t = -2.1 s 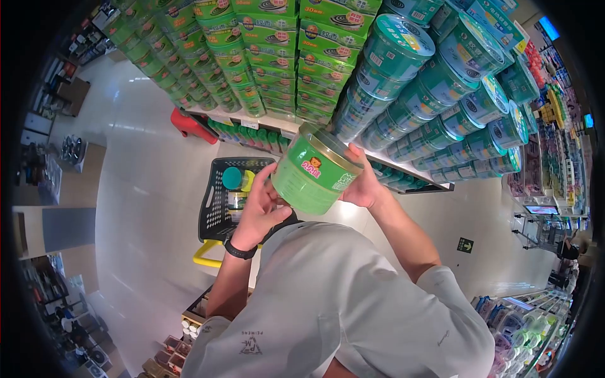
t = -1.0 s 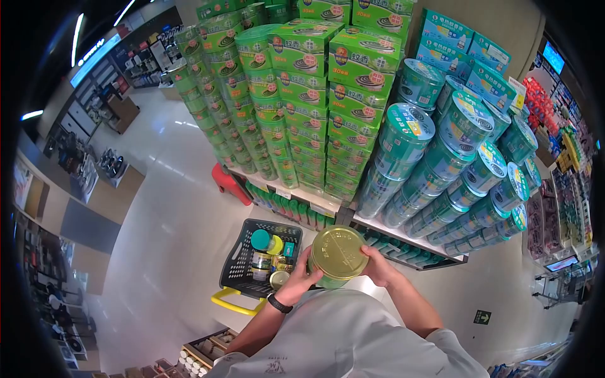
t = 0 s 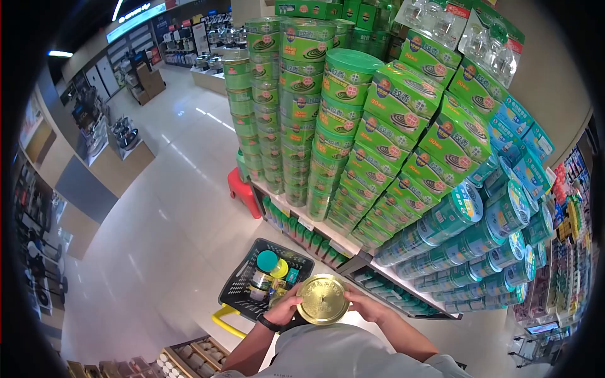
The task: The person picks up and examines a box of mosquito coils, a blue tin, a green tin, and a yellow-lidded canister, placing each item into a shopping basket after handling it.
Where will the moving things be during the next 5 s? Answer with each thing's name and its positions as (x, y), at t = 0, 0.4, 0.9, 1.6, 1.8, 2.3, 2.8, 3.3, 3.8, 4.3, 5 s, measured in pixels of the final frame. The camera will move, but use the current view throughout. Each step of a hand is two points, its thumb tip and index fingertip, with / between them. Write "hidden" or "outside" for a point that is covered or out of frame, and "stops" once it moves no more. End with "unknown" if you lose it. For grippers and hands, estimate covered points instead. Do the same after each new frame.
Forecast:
green tin with gold lid: (322, 300) (315, 292) (339, 301) (311, 287) (299, 282) (297, 252) (287, 218) (235, 165) (224, 57) (250, 53) (248, 50)
black shopping basket with yellow handle: (267, 280) (267, 280) (268, 286) (247, 302) (245, 304) (249, 302) (241, 253) stops
left hand: (302, 299)/(311, 284) (281, 295)/(284, 296) (268, 343)/(259, 343) (267, 361)/(257, 360) (270, 363)/(260, 361) (278, 330)/(267, 329) (276, 214)/(270, 210) (206, 149)/(212, 144) (189, 39)/(198, 41) (222, 21)/(233, 27) (226, 40)/(223, 34)
right hand: (345, 294)/(335, 284) (333, 289)/(327, 279) (358, 299)/(351, 291) (326, 283)/(320, 276) (311, 273)/(306, 270) (312, 234)/(304, 237) (303, 204)/(301, 197) (265, 179)/(262, 173) (288, 191)/(292, 202) (296, 190)/(296, 201) (293, 194)/(295, 202)

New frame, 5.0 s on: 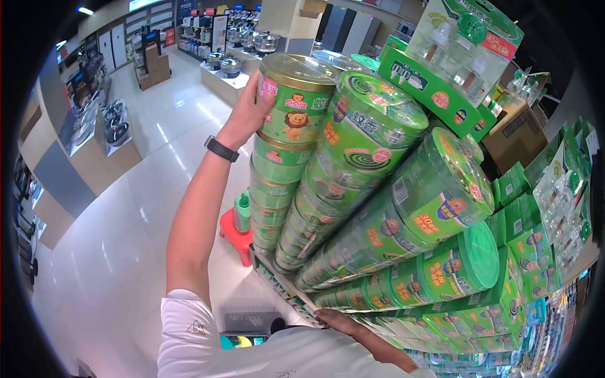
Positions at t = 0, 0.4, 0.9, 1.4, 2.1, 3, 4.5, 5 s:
green tin with gold lid: (295, 99) (290, 99) (275, 90) hidden hidden hidden hidden hidden
black shopping basket with yellow handle: (244, 343) (244, 343) (244, 343) outside outside (232, 376) (238, 369) outside
left hand: (277, 91)/(270, 69) (250, 103)/(261, 92) (246, 351)/(245, 355) outside outside outside outside outside/(311, 372)
right hand: (318, 313)/(315, 314) (318, 315)/(315, 317) (334, 339)/(329, 338) outside outside outside/(253, 373) (305, 373)/(291, 367) outside/(351, 372)

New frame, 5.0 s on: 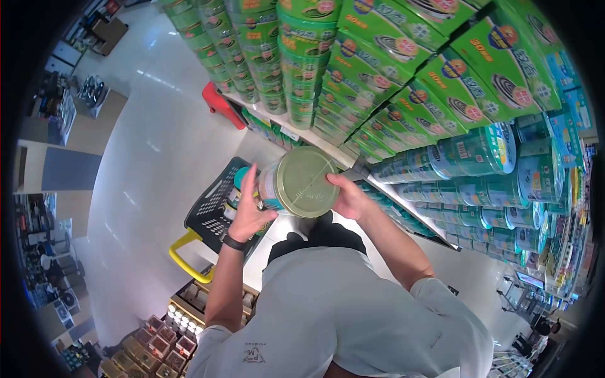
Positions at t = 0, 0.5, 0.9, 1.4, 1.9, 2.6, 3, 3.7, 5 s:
teal koala tin with gold lid: (300, 182) (342, 153) (329, 146) (319, 148) (360, 179) (380, 202) (403, 202) (427, 244) (467, 280)
left hand: (275, 212)/(249, 168) (296, 153)/(326, 147) (293, 181)/(303, 123) (277, 175)/(300, 125) (319, 207)/(333, 147) (336, 210)/(348, 167) (355, 211)/(362, 167) (397, 226)/(405, 209) (465, 275)/(459, 261)
right hand: (330, 174)/(311, 172) (361, 195)/(377, 137) (353, 173)/(366, 131) (321, 183)/(354, 134) (374, 208)/(392, 163) (409, 233)/(397, 188) (431, 230)/(411, 193) (416, 286)/(451, 239) (472, 299)/(474, 284)

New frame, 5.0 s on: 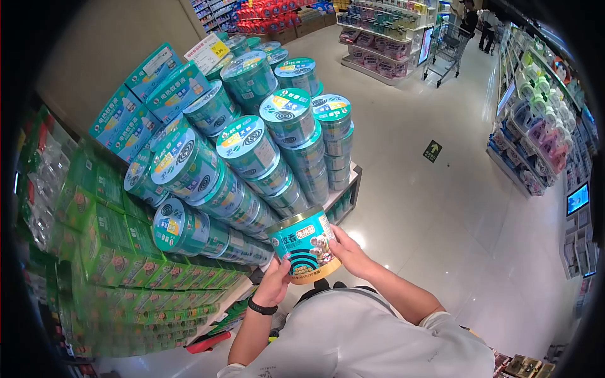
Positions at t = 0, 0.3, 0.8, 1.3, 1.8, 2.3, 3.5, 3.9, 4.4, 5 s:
teal koala tin with gold lid: (304, 246) (300, 238) (364, 176) (408, 147) (397, 164) (337, 262) (348, 306) (392, 236) (387, 165) (375, 105)
black shopping basket with yellow handle: (275, 357) (275, 357) (275, 357) (275, 357) (275, 357) (275, 357) (287, 360) (302, 351) (328, 336) (375, 283)
left hand: (285, 259)/(292, 247) (273, 253)/(291, 239) (341, 188)/(344, 184) (410, 152)/(388, 148) (411, 179)/(370, 160) (357, 290)/(306, 271) outside (341, 361)/(342, 364) (366, 330)/(367, 332) (408, 258)/(410, 259)
right hand: (326, 242)/(322, 225) (326, 239)/(312, 218) (391, 169)/(369, 166) (427, 131)/(403, 140) (410, 134)/(388, 156) (346, 226)/(330, 247) (359, 289)/(349, 295) (406, 215)/(392, 225) (398, 143)/(387, 156) (379, 88)/(374, 100)

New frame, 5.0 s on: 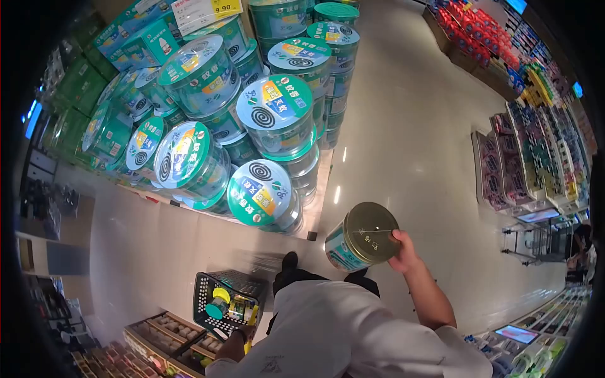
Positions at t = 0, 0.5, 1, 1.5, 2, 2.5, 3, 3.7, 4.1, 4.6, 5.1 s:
teal koala tin with gold lid: (363, 237) (386, 206) (349, 186) (340, 198) (336, 197) (383, 162) (419, 131) (427, 107) (428, 143) (422, 174) (418, 178)
black shopping basket with yellow handle: (230, 304) (280, 319) (287, 319) (287, 319) (287, 319) (287, 319) (287, 319) (287, 319) (287, 319) (297, 317) (303, 318)
left hand: (255, 328)/(254, 330) (324, 329)/(322, 332) (318, 295)/(312, 294) (360, 237)/(308, 217) (373, 232)/(320, 215) (402, 186)/(363, 168) (431, 137)/(405, 127) (428, 109)/(402, 100) (394, 220)/(375, 218) (348, 327)/(335, 331) (346, 324)/(345, 329)
right hand: (396, 230)/(375, 229) (414, 190)/(392, 195) (382, 153)/(354, 165) (361, 143)/(333, 174) (364, 150)/(335, 172) (411, 140)/(383, 146) (441, 122)/(418, 122) (452, 103)/(429, 107) (449, 127)/(431, 136) (443, 151)/(423, 164) (438, 157)/(421, 170)

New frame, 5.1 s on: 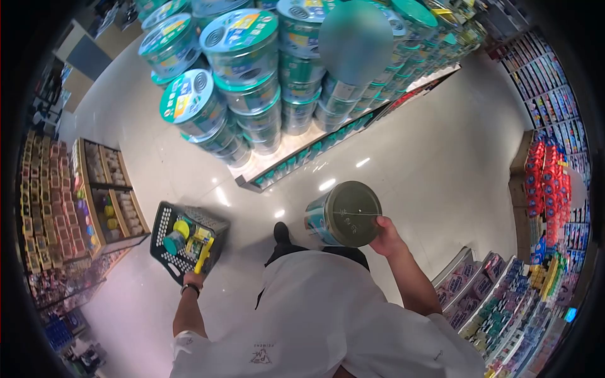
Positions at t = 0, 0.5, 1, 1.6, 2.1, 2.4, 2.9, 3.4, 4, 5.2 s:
teal koala tin with gold lid: (344, 215) (417, 197) (454, 154) (484, 96) (483, 54) (467, 29) (452, 27) stops
black shopping basket with yellow handle: (189, 242) (242, 261) (284, 243) (325, 223) (377, 207) (393, 195) (404, 183) (418, 166) (429, 152) (429, 187)
left hand: (202, 274)/(199, 277) (266, 263)/(262, 268) (315, 232)/(315, 233) (370, 221)/(364, 230) (415, 186)/(410, 193) (426, 167)/(424, 175) (432, 152)/(429, 162) (451, 140)/(449, 148) (478, 158)/(475, 163) (481, 201)/(478, 203)
right hand: (381, 217)/(355, 212) (448, 201)/(425, 195) (478, 157)/(461, 153) (499, 98)/(487, 96) (496, 55)/(485, 54) (480, 28)/(470, 29) (465, 23)/(456, 25) (473, 47)/(465, 45) (473, 80)/(468, 78) (454, 100)/(451, 100)

